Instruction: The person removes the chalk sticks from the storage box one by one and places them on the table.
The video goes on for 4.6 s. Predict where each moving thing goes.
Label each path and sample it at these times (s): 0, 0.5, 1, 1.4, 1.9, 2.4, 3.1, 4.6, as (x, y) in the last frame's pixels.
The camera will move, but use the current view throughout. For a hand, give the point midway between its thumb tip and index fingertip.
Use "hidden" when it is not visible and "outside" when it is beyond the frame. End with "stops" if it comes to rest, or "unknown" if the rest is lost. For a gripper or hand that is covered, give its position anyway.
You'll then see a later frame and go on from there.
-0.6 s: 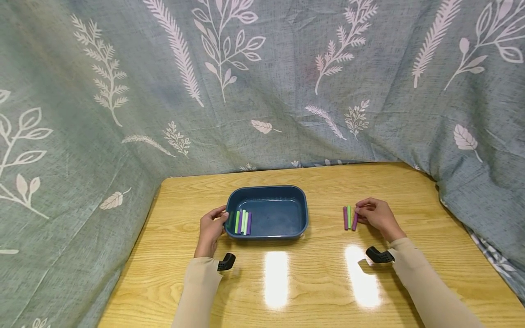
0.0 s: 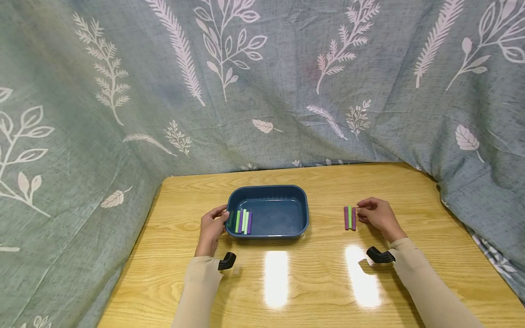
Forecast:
right hand: (352, 208) (348, 202) (336, 195) (326, 193) (313, 189) (300, 187) (279, 188) (247, 211)

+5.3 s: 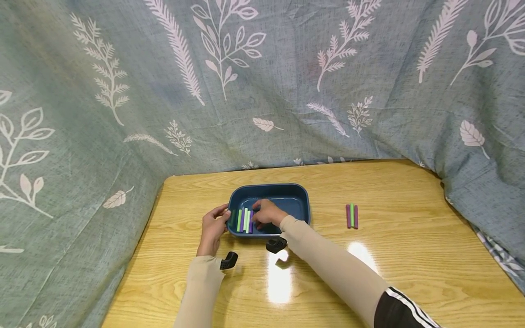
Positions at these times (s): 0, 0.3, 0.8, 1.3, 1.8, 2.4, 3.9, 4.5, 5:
violet chalk stick: (251, 222) (251, 223) (251, 224) (252, 223) (266, 214) (288, 203) (356, 212) (363, 220) (363, 220)
right hand: (245, 216) (245, 219) (245, 219) (245, 214) (259, 200) (283, 189) (352, 198) (358, 206) (357, 207)

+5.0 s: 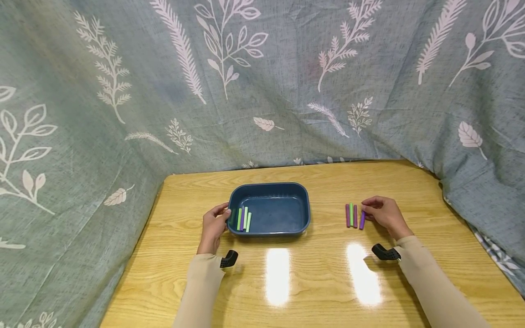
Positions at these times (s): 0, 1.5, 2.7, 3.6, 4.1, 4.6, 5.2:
right hand: (357, 207) (306, 192) (250, 202) (242, 210) (241, 216) (242, 217) (249, 207)

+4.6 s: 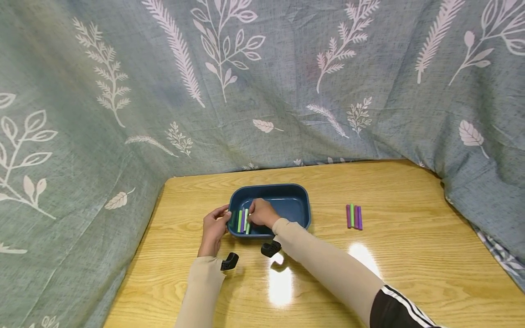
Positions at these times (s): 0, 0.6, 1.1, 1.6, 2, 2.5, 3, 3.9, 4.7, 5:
pale green chalk stick: (248, 225) (256, 219) (277, 207) (298, 202) (317, 201) (338, 204) (361, 213) (358, 220) stops
right hand: (242, 219) (249, 209) (271, 195) (293, 189) (312, 188) (336, 191) (358, 200) (347, 199) (316, 191) (304, 190)

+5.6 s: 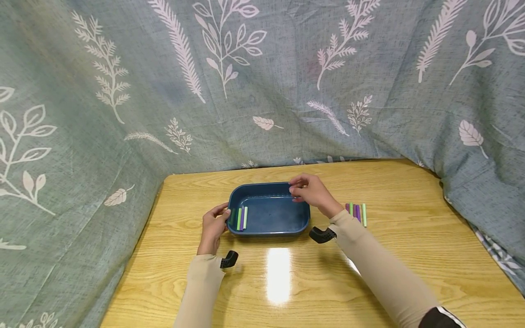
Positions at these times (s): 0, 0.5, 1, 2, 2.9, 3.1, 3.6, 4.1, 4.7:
pale green chalk stick: (245, 218) (245, 218) (245, 218) (245, 218) (246, 222) (246, 223) (246, 222) (254, 217) (273, 207)
right hand: (284, 188) (268, 192) (254, 199) (242, 209) (240, 218) (240, 217) (238, 215) (246, 207) (267, 196)

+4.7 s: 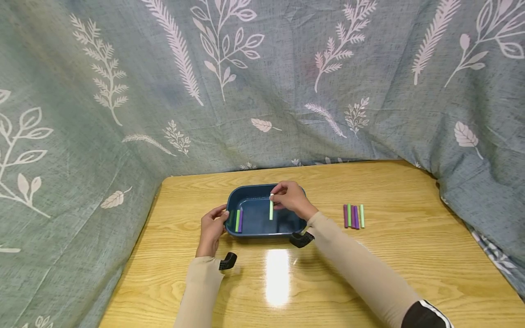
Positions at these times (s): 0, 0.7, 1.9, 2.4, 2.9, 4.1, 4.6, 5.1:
pale green chalk stick: (271, 209) (301, 202) (370, 211) (368, 215) stops
right hand: (265, 198) (298, 191) (366, 200) (365, 204) (359, 200) (315, 188) (296, 189) (277, 193)

